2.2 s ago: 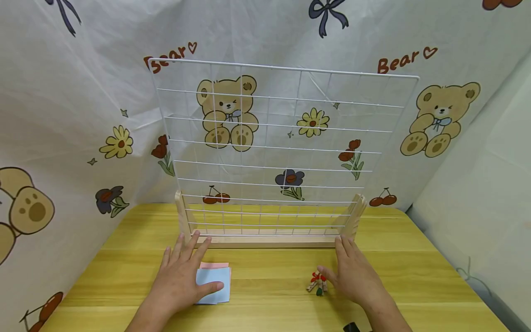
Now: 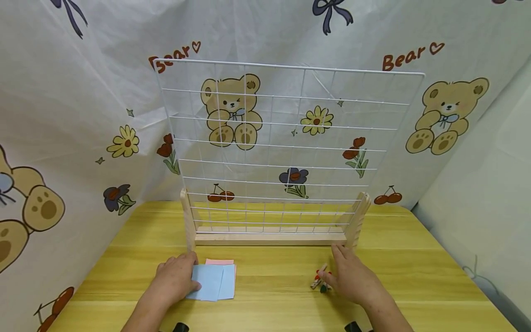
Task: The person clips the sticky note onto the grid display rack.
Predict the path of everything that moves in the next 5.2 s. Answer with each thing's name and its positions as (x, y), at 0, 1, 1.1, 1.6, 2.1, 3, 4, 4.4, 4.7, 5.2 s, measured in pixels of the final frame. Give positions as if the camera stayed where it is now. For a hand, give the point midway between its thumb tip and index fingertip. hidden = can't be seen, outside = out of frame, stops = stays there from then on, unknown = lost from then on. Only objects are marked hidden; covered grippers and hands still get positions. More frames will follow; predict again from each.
light blue sticky note: (204, 282) (205, 284) (205, 283) (209, 282) (209, 282) (212, 264) (214, 249) (215, 247) (215, 245) (211, 237)
small wooden clip with red decoration: (318, 279) (318, 279) (318, 279) (318, 279) (318, 279) hidden hidden (317, 268) stops
left hand: (202, 279) (199, 276) (200, 274) (201, 275) (201, 275) (205, 267) (204, 251) (203, 249) (203, 248) (200, 245)
right hand: (329, 260) (333, 264) (333, 263) (326, 279) (324, 280) (321, 283) (321, 279) stops

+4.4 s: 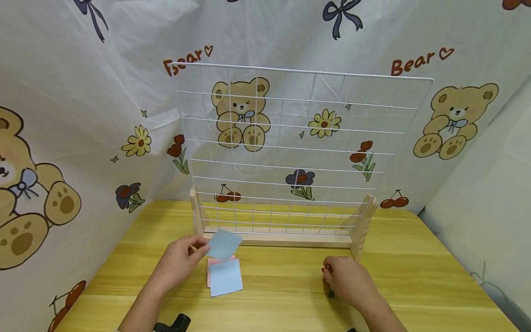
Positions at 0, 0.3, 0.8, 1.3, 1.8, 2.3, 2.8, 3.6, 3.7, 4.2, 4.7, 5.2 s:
light blue sticky note: (223, 245) (223, 243) (220, 236) (230, 224) (237, 221) (241, 223) stops
small wooden clip with red decoration: (324, 269) (324, 271) (323, 270) (323, 269) (320, 260) (314, 255) (306, 249) (267, 220) (263, 218) (253, 211) (248, 207) (244, 210)
left hand: (212, 248) (211, 246) (208, 243) (220, 233) (228, 228) (233, 229) stops
right hand: (328, 274) (329, 276) (327, 276) (327, 275) (323, 265) (317, 260) (309, 253) (272, 221) (269, 219) (259, 212) (252, 208) (248, 210)

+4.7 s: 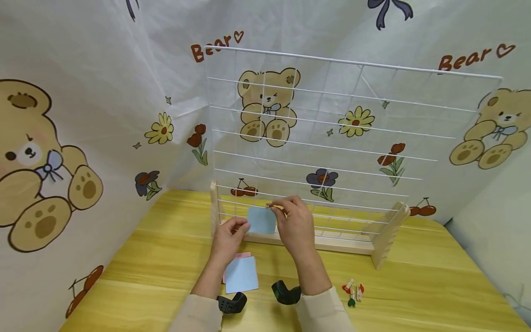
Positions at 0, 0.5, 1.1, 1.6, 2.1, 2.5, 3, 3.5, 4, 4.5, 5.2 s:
right hand: (275, 207) (271, 209) (273, 209) (272, 209) (272, 209) (272, 207) (279, 202) (286, 201) (286, 203) (295, 204) (308, 213)

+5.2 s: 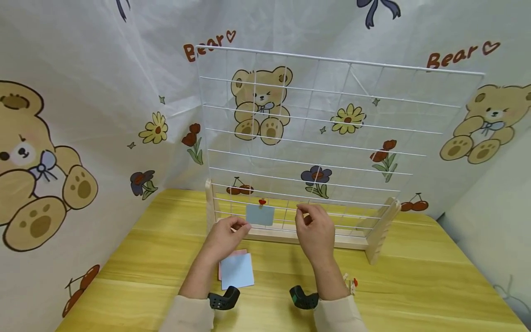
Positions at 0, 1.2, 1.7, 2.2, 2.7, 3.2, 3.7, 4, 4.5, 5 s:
left hand: (253, 227) (257, 219) (259, 221) (262, 234) (262, 249) (250, 266) (247, 271) stops
right hand: (302, 210) (328, 231) (335, 235) (338, 242) (339, 248) (344, 253) (349, 253) (349, 253) (351, 253) (354, 262)

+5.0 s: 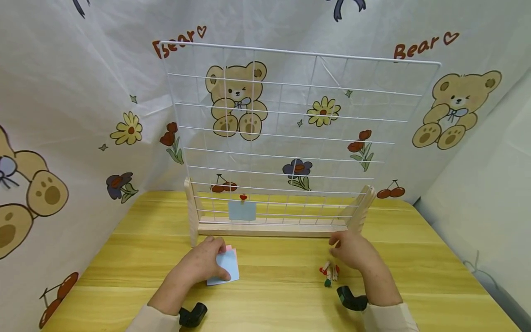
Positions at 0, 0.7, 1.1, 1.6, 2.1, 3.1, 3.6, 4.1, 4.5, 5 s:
light blue sticky note: (225, 267) (226, 267) (225, 267) (223, 268) (225, 270) (234, 266) (237, 264) (238, 259) (241, 253) (244, 249)
small wooden clip with red decoration: (336, 271) (336, 271) (334, 270) (331, 270) (328, 272) (323, 266) (321, 262) (320, 261) (320, 258) (319, 255)
left hand: (230, 268) (231, 267) (231, 267) (230, 266) (228, 259) (234, 253) (236, 250) (236, 247) (238, 242) (238, 240)
right hand: (334, 250) (343, 270) (343, 273) (339, 274) (336, 275) (330, 270) (328, 265) (326, 265) (326, 262) (327, 257)

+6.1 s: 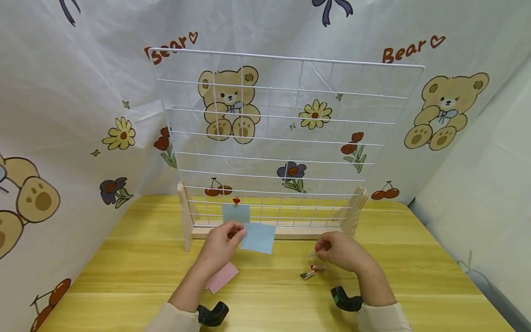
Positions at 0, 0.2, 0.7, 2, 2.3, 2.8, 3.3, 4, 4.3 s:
light blue sticky note: (258, 238) (263, 236) (267, 226) (276, 210) (277, 207) stops
small wooden clip with red decoration: (314, 254) (314, 252) (315, 250) (315, 247) (314, 246) (315, 244) (312, 239) (308, 223) (308, 217)
left hand: (249, 233) (255, 230) (258, 221) (266, 206) stops
right hand: (321, 256) (321, 256) (321, 255) (319, 249) (319, 248) (319, 246) (317, 240) (314, 224) (315, 218)

